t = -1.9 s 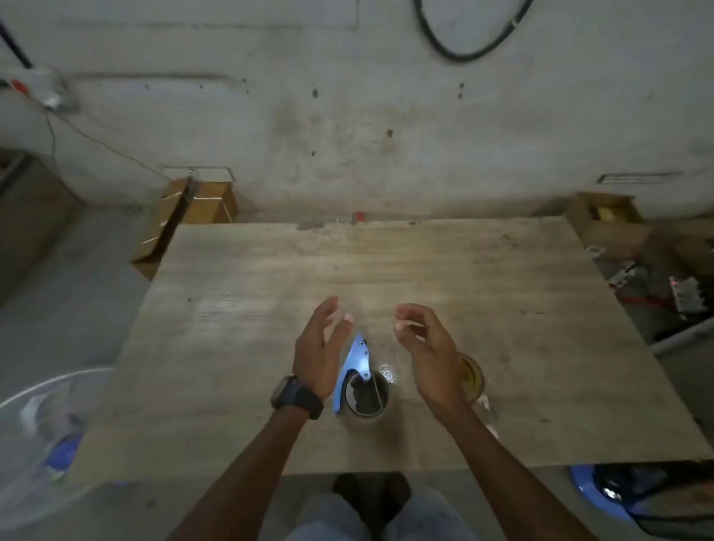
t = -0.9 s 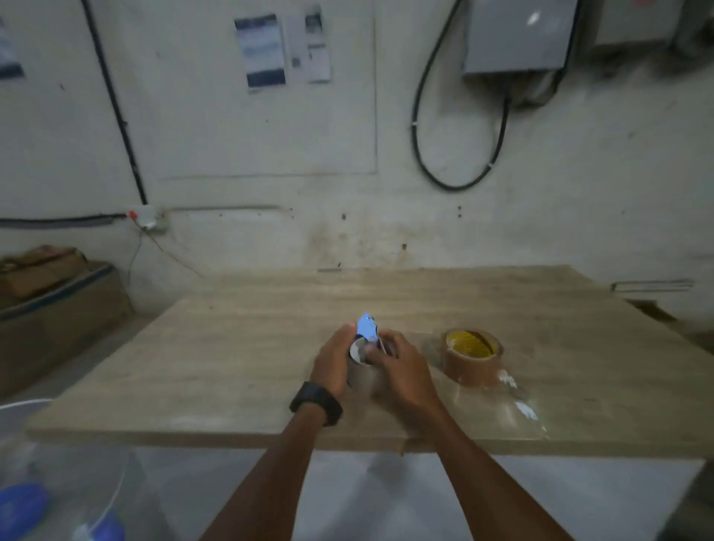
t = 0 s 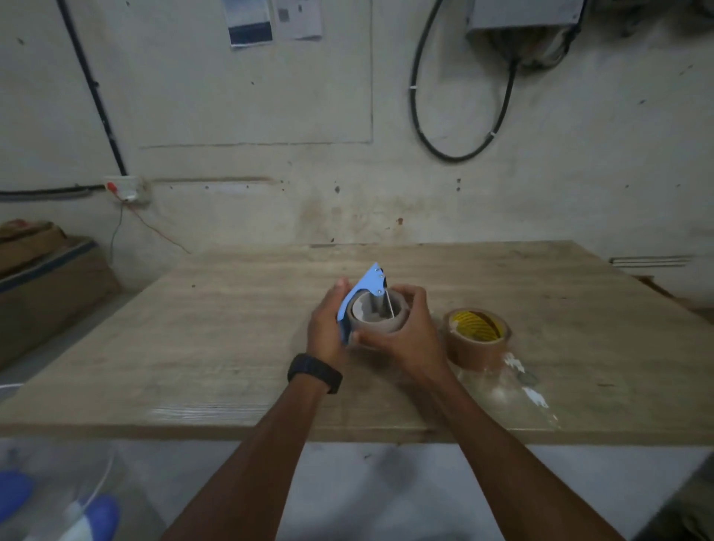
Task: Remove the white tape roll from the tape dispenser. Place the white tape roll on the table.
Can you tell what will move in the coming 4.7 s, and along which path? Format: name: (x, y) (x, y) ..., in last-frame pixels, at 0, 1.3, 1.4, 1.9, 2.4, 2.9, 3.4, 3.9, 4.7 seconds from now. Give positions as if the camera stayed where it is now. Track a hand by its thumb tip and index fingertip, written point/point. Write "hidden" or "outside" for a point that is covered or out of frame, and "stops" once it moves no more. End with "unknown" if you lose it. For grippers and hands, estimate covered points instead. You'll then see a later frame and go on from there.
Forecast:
blue tape dispenser: (365, 297) (369, 340) (363, 339) (362, 325) (366, 329) (361, 324) (356, 313) (358, 312) (366, 311)
white tape roll: (377, 313) (371, 309) (366, 306) (362, 293) (372, 307) (374, 306) (409, 292) (424, 280) (567, 275)
left hand: (347, 283)/(366, 288) (355, 284)/(376, 302) (347, 286)/(372, 300) (347, 268)/(353, 283) (353, 285)/(379, 293) (348, 286)/(381, 297) (338, 286)/(367, 291) (340, 285)/(366, 291) (355, 283)/(382, 290)
right hand: (354, 337)/(389, 293) (379, 306)/(392, 280) (375, 328)/(381, 316) (331, 368)/(335, 356) (368, 314)/(382, 278) (372, 307)/(383, 281) (421, 283)/(415, 275) (447, 269)/(425, 270) (533, 283)/(569, 267)

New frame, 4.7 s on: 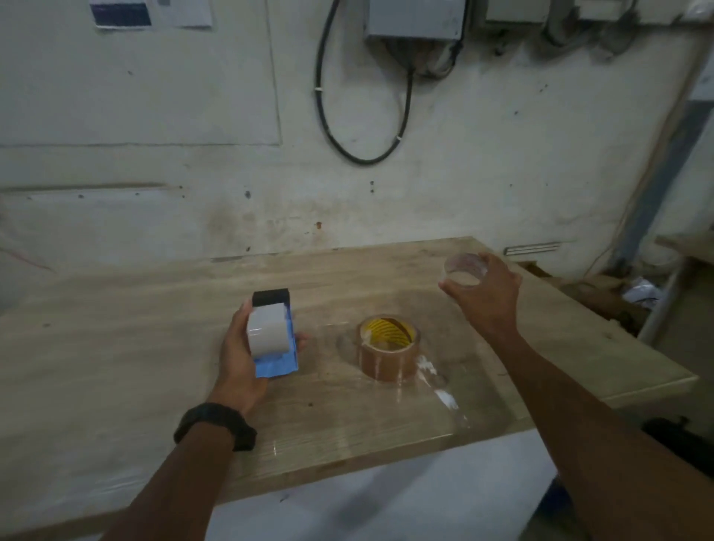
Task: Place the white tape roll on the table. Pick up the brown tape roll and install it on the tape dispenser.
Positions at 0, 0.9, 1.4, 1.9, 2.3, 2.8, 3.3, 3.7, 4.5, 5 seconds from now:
white tape roll: (466, 273) (484, 291) stops
brown tape roll: (388, 347) (388, 347) (388, 347) (388, 347) (383, 345) (381, 310) (340, 306) (343, 308) (334, 312) (308, 334)
left hand: (254, 303)/(286, 309) (255, 302)/(283, 304) (254, 302)/(283, 304) (253, 303)/(283, 307) (253, 303)/(282, 309) (252, 304)/(280, 307) (249, 305)/(279, 304) (254, 301)/(278, 304) (250, 298)/(280, 307) (237, 296)/(266, 291)
right hand: (438, 284)/(468, 264) (469, 296)/(481, 290) (467, 292)/(493, 283) (390, 280)/(400, 271) (369, 362)/(371, 308) (403, 300)/(380, 292) (355, 305)/(344, 283) (357, 299)/(341, 291) (344, 300)/(323, 302) (306, 323)/(302, 310)

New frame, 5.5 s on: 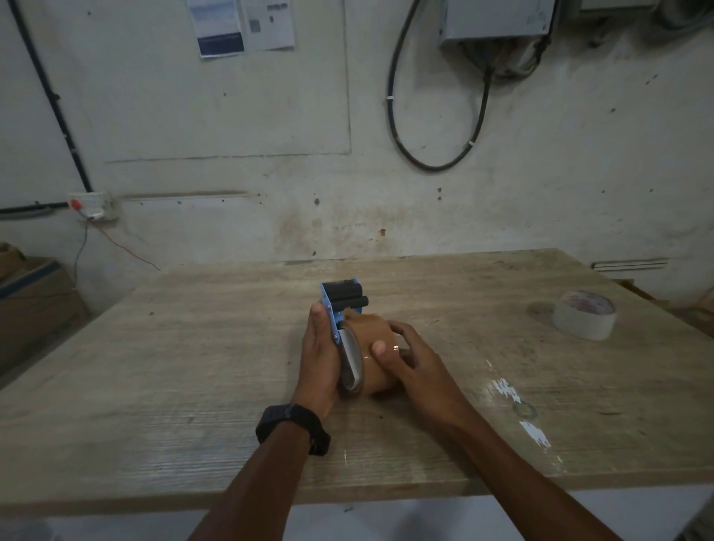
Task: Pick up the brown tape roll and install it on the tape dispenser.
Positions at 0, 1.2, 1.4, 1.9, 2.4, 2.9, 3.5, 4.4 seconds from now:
blue tape dispenser: (343, 317) (356, 308) (348, 309) (346, 310) (345, 310) (348, 308) (344, 310) (341, 312)
left hand: (321, 299)/(344, 295) (345, 302)/(362, 314) (333, 305)/(365, 317) (333, 302)/(367, 317) (337, 299)/(371, 310) (339, 301)/(371, 314) (337, 296)/(368, 310) (328, 298)/(359, 305)
right hand: (378, 342)/(375, 318) (359, 383)/(372, 341) (359, 386)/(378, 358) (382, 349)/(387, 358) (358, 314)/(360, 296) (364, 310)/(358, 308) (374, 304)/(371, 299) (374, 308)/(373, 315)

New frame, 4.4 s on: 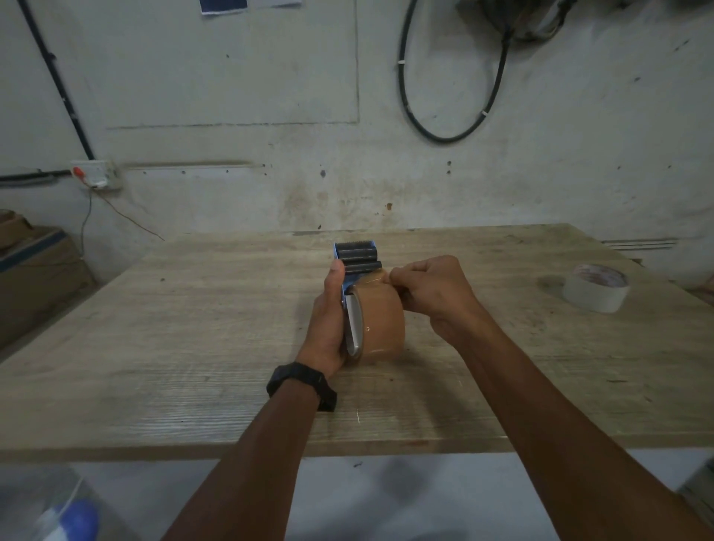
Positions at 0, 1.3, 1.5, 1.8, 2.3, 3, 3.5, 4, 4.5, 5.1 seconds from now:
blue tape dispenser: (354, 279) (360, 279) (358, 280) (363, 283) (357, 284) (358, 289) (357, 290) (359, 290) (355, 285) (365, 294)
brown tape roll: (376, 321) (383, 325) (381, 325) (390, 325) (382, 327) (386, 330) (389, 325) (392, 326) (383, 325) (399, 330)
left hand: (342, 264)/(371, 273) (360, 268)/(384, 284) (359, 269)/(384, 285) (363, 266)/(383, 283) (350, 272)/(382, 286) (359, 270)/(381, 282) (361, 267)/(381, 281) (357, 270)/(380, 277) (340, 268)/(378, 290) (358, 264)/(394, 289)
right hand: (387, 275)/(386, 282) (390, 256)/(390, 261) (387, 253)/(387, 256) (388, 250)/(389, 252) (393, 245)/(382, 245) (390, 268)/(375, 255) (370, 262)/(369, 257) (368, 264)/(366, 258) (365, 250)/(363, 247) (392, 240)/(376, 242)

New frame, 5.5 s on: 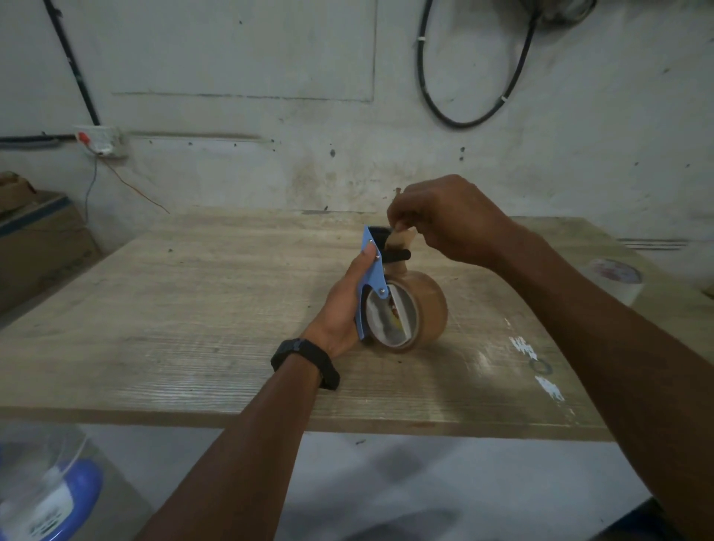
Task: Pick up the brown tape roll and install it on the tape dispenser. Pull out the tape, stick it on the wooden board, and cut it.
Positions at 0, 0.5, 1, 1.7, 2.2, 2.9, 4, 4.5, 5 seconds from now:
blue tape dispenser: (377, 277) (378, 255) (383, 258) (401, 291) (402, 313) (411, 391) (414, 501) (407, 493) (412, 494)
brown tape roll: (411, 311) (412, 282) (430, 259) (404, 327) (398, 375) (417, 469) outside outside outside
left hand: (372, 251)/(396, 257) (380, 230)/(393, 224) (405, 244)/(380, 237) (373, 266)/(386, 269) (369, 272)/(376, 278) (387, 320)/(392, 336) (405, 383)/(402, 377) (407, 377)/(406, 374) (409, 382)/(396, 359)
right hand: (420, 219)/(394, 223) (461, 221)/(460, 208) (374, 288)/(409, 269) (411, 282)/(419, 298) (405, 301)/(390, 330) (417, 368)/(403, 409) (413, 490)/(393, 527) (416, 475)/(399, 526) (411, 482)/(389, 521)

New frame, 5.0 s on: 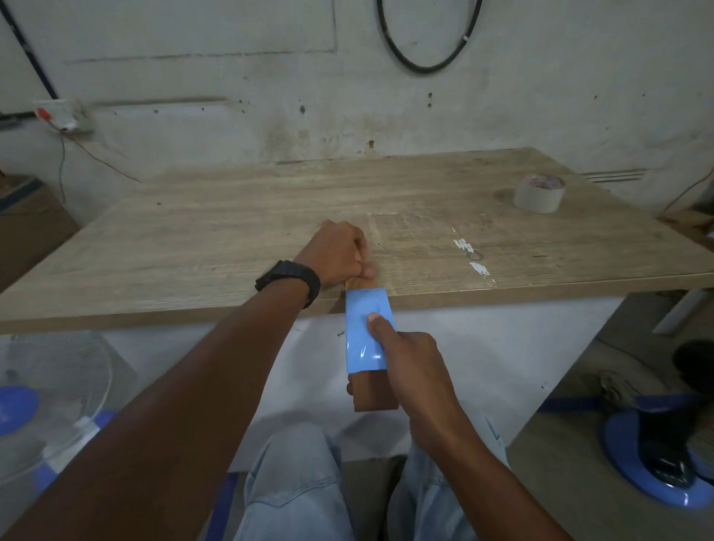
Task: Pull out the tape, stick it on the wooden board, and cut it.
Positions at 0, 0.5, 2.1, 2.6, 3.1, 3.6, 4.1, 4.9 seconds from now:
blue tape dispenser: (368, 328) (367, 330) (373, 346) (380, 341) (356, 437) (385, 358) (410, 222) (414, 204)
brown tape roll: (373, 389) (372, 391) (383, 398) (391, 384) (391, 472) (416, 408) hidden hidden
left hand: (372, 276)/(361, 261) (365, 269)/(360, 281) (381, 281)/(356, 276) (379, 279)/(350, 279) (380, 281)/(354, 278) (371, 280)/(368, 269) (373, 282)/(367, 262) (352, 237)/(334, 224)
right hand: (363, 313)/(357, 354) (361, 316)/(357, 354) (369, 332)/(367, 359) (371, 321)/(379, 356) (354, 401)/(355, 412) (373, 329)/(379, 359) (407, 238)/(430, 243) (409, 242)/(419, 235)

